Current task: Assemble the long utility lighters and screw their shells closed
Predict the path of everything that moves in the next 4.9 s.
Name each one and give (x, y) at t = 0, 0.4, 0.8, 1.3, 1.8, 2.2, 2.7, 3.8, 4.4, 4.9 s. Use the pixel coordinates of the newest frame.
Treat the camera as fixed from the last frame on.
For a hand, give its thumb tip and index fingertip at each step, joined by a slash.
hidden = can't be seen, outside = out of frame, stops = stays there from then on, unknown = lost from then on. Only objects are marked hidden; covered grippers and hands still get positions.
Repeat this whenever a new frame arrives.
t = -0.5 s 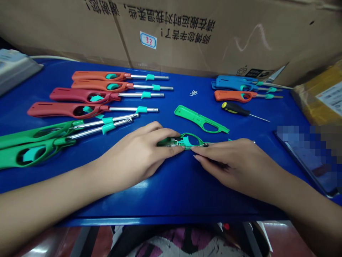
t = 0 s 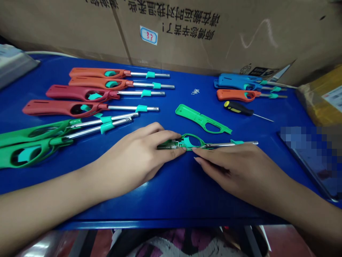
left hand: (168, 155)/(185, 151) (169, 155)/(187, 151) (168, 156)/(186, 150) (169, 155)/(187, 150) (169, 155)/(188, 151) (168, 155)/(189, 151) (168, 153)/(189, 151) (168, 155)/(191, 152) stops
right hand: (200, 159)/(193, 158) (201, 159)/(195, 159) (201, 158)/(195, 163) (204, 158)/(195, 161) (204, 157)/(198, 163) (204, 156)/(198, 164) (205, 158)/(198, 165) (203, 161)/(196, 160) (206, 158)/(201, 166) (205, 159)/(200, 168)

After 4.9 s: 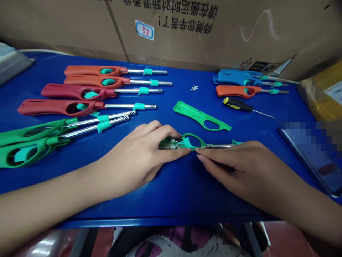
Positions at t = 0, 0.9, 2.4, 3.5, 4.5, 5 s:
green utility lighter body with metal nozzle: (186, 144) (187, 144) (191, 149) (186, 155) (185, 154) (183, 154)
green lighter shell cover: (201, 116) (201, 116) (201, 117) (184, 150) (183, 150) (181, 150)
left hand: (165, 152)/(192, 150) (164, 152)/(192, 150) (177, 155)/(192, 144) (161, 155)/(171, 146) (161, 156)/(169, 144) (159, 157)/(168, 145)
right hand: (204, 157)/(199, 165) (203, 158)/(203, 171) (210, 130)/(210, 129) (195, 160)/(188, 144) stops

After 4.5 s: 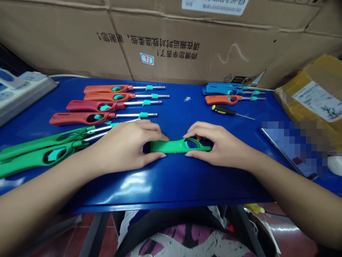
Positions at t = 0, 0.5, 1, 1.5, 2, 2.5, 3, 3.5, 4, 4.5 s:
green utility lighter body with metal nozzle: (181, 150) (180, 150) (178, 149) (179, 143) (182, 137) (181, 140) (167, 116) (175, 128) (172, 132) (173, 135)
green lighter shell cover: (179, 146) (177, 145) (176, 145) (177, 140) (179, 133) (179, 137) (162, 113) (171, 126) (168, 129) (170, 132)
left hand: (162, 152)/(168, 143) (161, 153)/(168, 143) (161, 153)/(166, 145) (168, 147)/(169, 142) (171, 130)/(174, 127) (172, 142)/(179, 137) (152, 111)/(153, 113) (168, 124)/(169, 120) (167, 122)/(163, 134) (172, 127)/(169, 132)
right hand: (188, 155)/(184, 141) (188, 153)/(183, 141) (187, 152)/(180, 139) (192, 145)/(185, 144) (191, 144)/(182, 124) (188, 140)/(182, 139) (204, 125)/(200, 113) (199, 131)/(194, 128) (196, 136)/(191, 133) (195, 139)/(189, 141)

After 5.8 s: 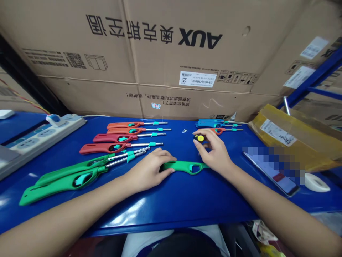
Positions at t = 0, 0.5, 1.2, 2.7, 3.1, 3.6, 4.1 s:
green utility lighter body with metal nozzle: (186, 168) (190, 168) (198, 169) (196, 167) (196, 167) (196, 167) (194, 168)
green lighter shell cover: (184, 166) (187, 166) (195, 166) (194, 165) (194, 165) (194, 165) (192, 167)
black and yellow screwdriver: (199, 138) (198, 133) (203, 134) (205, 138) (205, 138) (207, 138) (198, 140)
left hand: (175, 169)/(179, 162) (178, 173)/(182, 164) (183, 170)/(186, 162) (178, 161)/(180, 162) (178, 163)/(180, 164) (178, 163)/(179, 165) (178, 167)/(181, 168)
right hand: (195, 140)/(193, 135) (197, 137)/(195, 130) (213, 121)/(207, 126) (214, 125)/(207, 131) (214, 126)/(207, 131) (213, 129)/(206, 132) (195, 139)/(195, 135)

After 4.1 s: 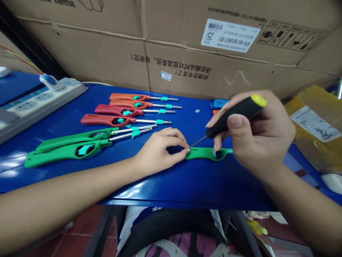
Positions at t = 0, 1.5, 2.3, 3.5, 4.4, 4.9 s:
black and yellow screwdriver: (229, 120) (228, 129) (223, 128) (222, 131) (226, 134) (223, 132)
left hand: (188, 151)/(191, 152) (193, 161)/(197, 150) (192, 162)/(197, 149) (193, 164)/(198, 150) stops
right hand: (228, 119)/(226, 112) (234, 120)/(227, 120) (217, 129)/(229, 107) (231, 129)/(217, 103) (220, 131)/(216, 110) (233, 132)/(220, 102)

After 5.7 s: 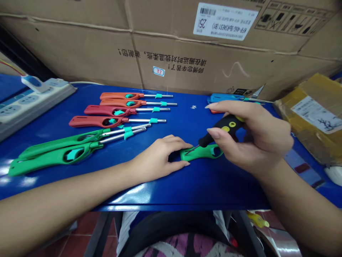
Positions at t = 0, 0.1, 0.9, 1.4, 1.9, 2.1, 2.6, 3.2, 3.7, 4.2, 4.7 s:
black and yellow screwdriver: (220, 130) (218, 129) (216, 132) (214, 134) (215, 127) (213, 127) (213, 130) (212, 130) (209, 130) (208, 130) (211, 132)
right hand: (210, 132)/(205, 105) (220, 128)/(210, 93) (216, 134)/(204, 110) (227, 139)/(210, 100) (207, 133)/(204, 100) (213, 132)/(203, 99) (219, 131)/(199, 100) (211, 140)/(199, 105) (212, 138)/(199, 109) (209, 142)/(198, 107) (206, 139)/(198, 114)

